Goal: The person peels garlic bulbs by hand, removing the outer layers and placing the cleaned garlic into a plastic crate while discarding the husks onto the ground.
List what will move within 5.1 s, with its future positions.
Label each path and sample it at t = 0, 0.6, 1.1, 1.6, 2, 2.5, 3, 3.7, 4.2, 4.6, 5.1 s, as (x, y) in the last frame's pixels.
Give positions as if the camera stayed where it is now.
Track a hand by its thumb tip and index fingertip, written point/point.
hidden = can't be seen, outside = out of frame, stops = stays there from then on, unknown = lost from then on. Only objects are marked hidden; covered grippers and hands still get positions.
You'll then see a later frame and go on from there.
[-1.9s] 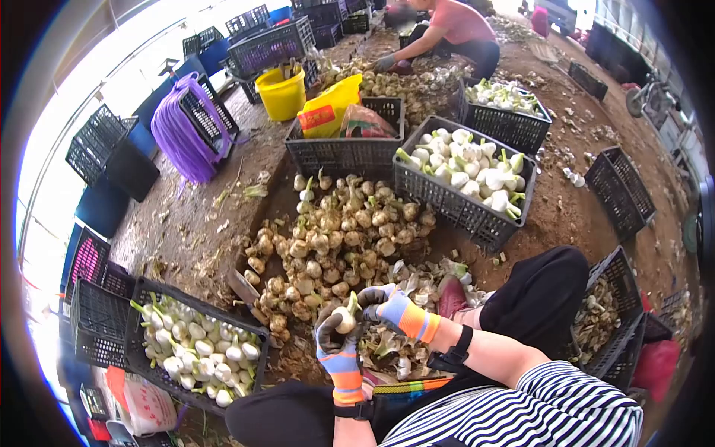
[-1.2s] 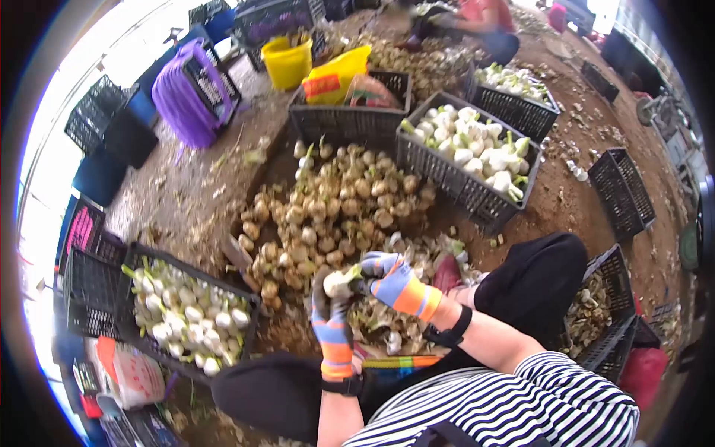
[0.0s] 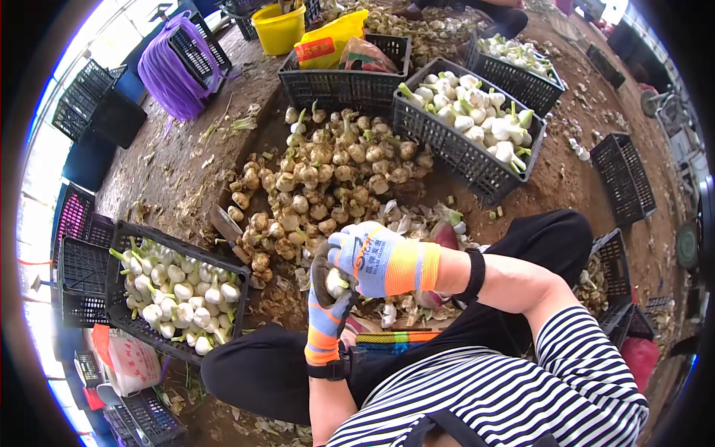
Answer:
garlic bulb: hidden (352, 242) (348, 250) (313, 257) (313, 264) (311, 261) (316, 267) (316, 267) (309, 272) stops
left hand: (356, 287)/(327, 247) (298, 275)/(284, 268) (301, 270)/(286, 263) (322, 262)/(300, 249) (322, 270)/(298, 257) (316, 269)/(301, 262) (318, 273)/(309, 267) (322, 274)/(312, 268) (302, 281)/(299, 275) (312, 276)/(307, 270) (297, 280)/(299, 275)
right hand: (356, 275)/(342, 261) (371, 212)/(368, 204) (350, 249)/(349, 242) (333, 254)/(326, 241) (334, 260)/(333, 249) (331, 265)/(330, 256) (339, 282)/(331, 255) (338, 275)/(334, 258) (352, 237)/(356, 227) (336, 276)/(331, 262) (328, 270)/(320, 255)

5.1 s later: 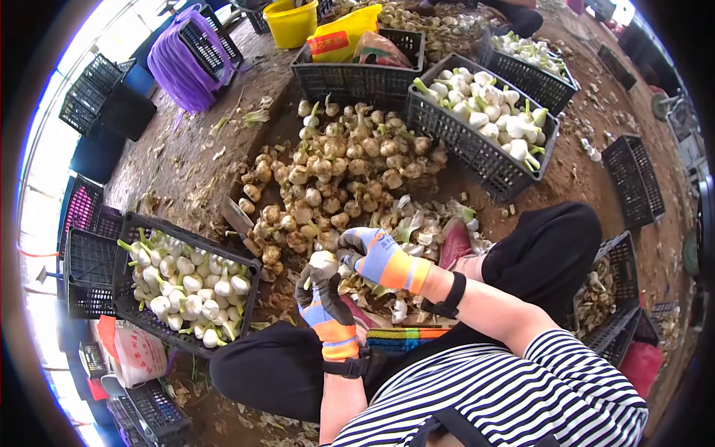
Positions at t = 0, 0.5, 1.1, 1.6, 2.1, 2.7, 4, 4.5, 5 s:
garlic bulb: (323, 264) (359, 253) (364, 256) (360, 272) (364, 256) (186, 282) hidden hidden hidden
garlic bulb: hidden hidden hidden hidden hidden hidden (361, 140) (339, 210) (342, 246)
left hand: (311, 274)/(313, 268) (348, 267)/(342, 252) (349, 265)/(342, 259) (323, 263)/(323, 260) (284, 268)/(284, 256) (170, 291)/(192, 268) (149, 249)/(104, 243) (345, 237)/(320, 223) (366, 261)/(328, 243)
right hand: (342, 264)/(335, 248) (355, 266)/(343, 238) (369, 270)/(351, 232) (368, 291)/(345, 256) (384, 247)/(353, 245) (361, 242)/(350, 221) (352, 152)/(353, 138) (352, 189)/(347, 188) (354, 237)/(348, 227)

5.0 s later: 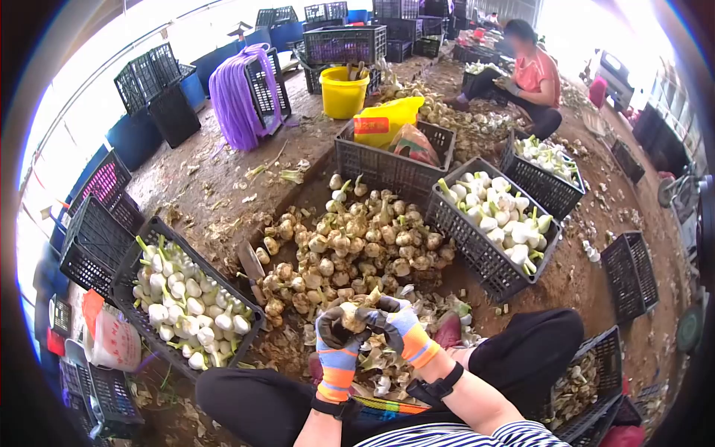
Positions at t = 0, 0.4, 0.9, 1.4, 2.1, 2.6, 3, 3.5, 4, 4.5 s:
garlic bulb: (352, 316) (361, 320) (353, 323) (348, 329) (346, 321) (330, 312) hidden hidden hidden hidden
left hand: (369, 334)/(340, 311) (360, 332)/(346, 307) (367, 327)/(350, 305) (367, 343)/(342, 306) (358, 330)/(331, 307) (313, 314)/(318, 302) (243, 300)/(250, 284) (357, 314)/(333, 288) (359, 326)/(334, 297) (334, 316)/(324, 293)
right hand: (365, 311)/(360, 302) (378, 323)/(375, 311) (380, 326)/(374, 313) (400, 308)/(403, 292) (367, 322)/(366, 311) (390, 327)/(390, 321) (373, 280)/(376, 270) (345, 289)/(345, 283) (354, 302)/(353, 293) (359, 310)/(356, 296)

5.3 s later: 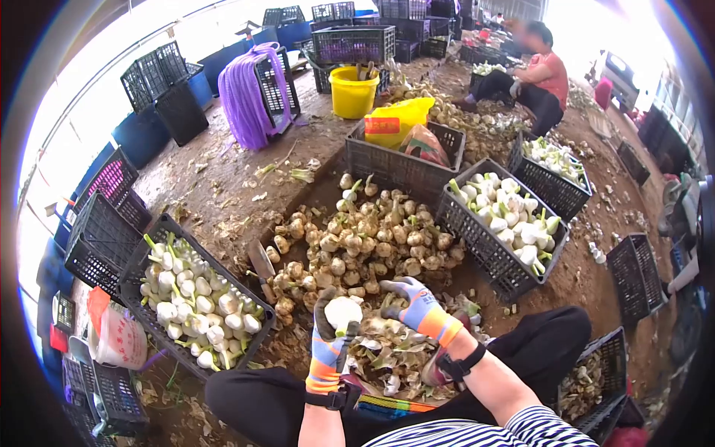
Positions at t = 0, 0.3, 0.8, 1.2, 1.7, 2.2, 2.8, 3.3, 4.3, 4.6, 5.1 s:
garlic bulb: (343, 314) (351, 317) (352, 317) (343, 305) (323, 308) hidden hidden hidden hidden hidden hidden
garlic bulb: hidden hidden hidden hidden hidden hidden (349, 297) (351, 305) (342, 313) (349, 316) (348, 311)
left hand: (358, 322)/(334, 292) (368, 326)/(342, 294) (370, 327)/(344, 296) (340, 312)/(329, 301) (299, 309)/(307, 296) (285, 292)/(286, 278) (361, 308)/(335, 285) (367, 322)/(339, 295) (356, 326)/(336, 292) (369, 330)/(346, 292) (362, 326)/(337, 290)
right hand: (385, 307)/(388, 283) (377, 322)/(368, 307) (375, 324)/(369, 308) (364, 322)/(363, 309) (401, 330)/(401, 324) (361, 292)/(359, 286) (353, 286)/(352, 280) (368, 305)/(362, 290) (401, 275)/(399, 267) (366, 318)/(361, 301) (368, 305)/(365, 292)

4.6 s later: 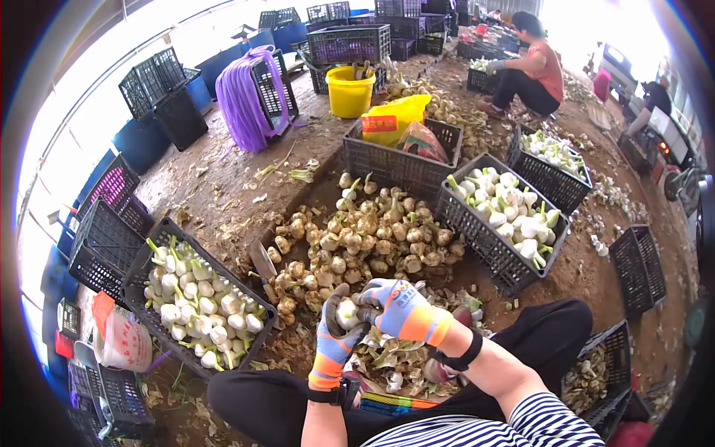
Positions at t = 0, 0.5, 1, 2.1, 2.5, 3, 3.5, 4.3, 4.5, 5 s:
garlic bulb: (347, 313) (347, 308) (344, 302) (253, 323) stops
garlic bulb: hidden hidden hidden (328, 284) (332, 292) (347, 297) (350, 301) (352, 302) stops
left hand: (367, 326)/(343, 289) (360, 322)/(334, 287) (328, 299)/(331, 288) (337, 298)/(315, 278) (344, 300)/(323, 283) (359, 309)/(333, 290) (368, 313)/(340, 291) (372, 313)/(339, 297) (372, 310)/(341, 296) (352, 307)/(342, 287)
right hand: (363, 314)/(357, 298) (365, 301)/(362, 288) (362, 293)/(365, 280) (342, 271)/(340, 270) (340, 279)/(341, 276) (352, 292)/(350, 282) (368, 297)/(362, 283) (370, 300)/(362, 285) (361, 298)/(358, 284) (376, 303)/(371, 289)

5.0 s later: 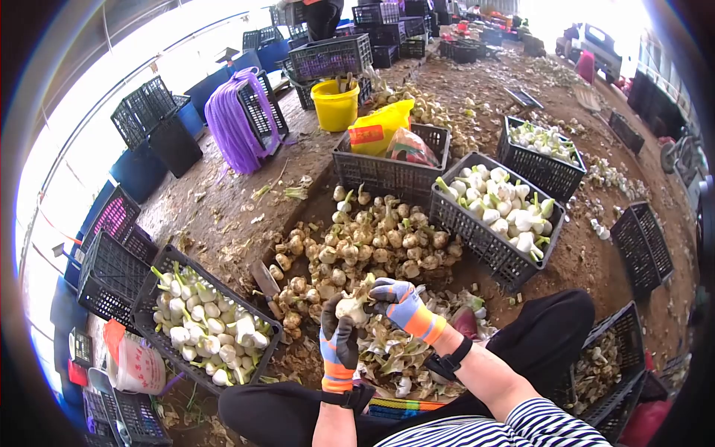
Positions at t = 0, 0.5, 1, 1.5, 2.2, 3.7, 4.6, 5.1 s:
left hand: (345, 316)/(336, 298) (333, 314)/(348, 302) (360, 321)/(349, 301) (366, 331)/(343, 299) (357, 332)/(342, 302) (308, 309)/(312, 298) (344, 313)/(345, 305) (328, 295)/(319, 284)
right hand: (370, 310)/(364, 298) (373, 304)/(369, 297) (376, 304)/(372, 295) (375, 320)/(368, 292) (401, 271)/(396, 271) (362, 302)/(351, 303) (362, 290)/(321, 311) (343, 246)/(350, 238)

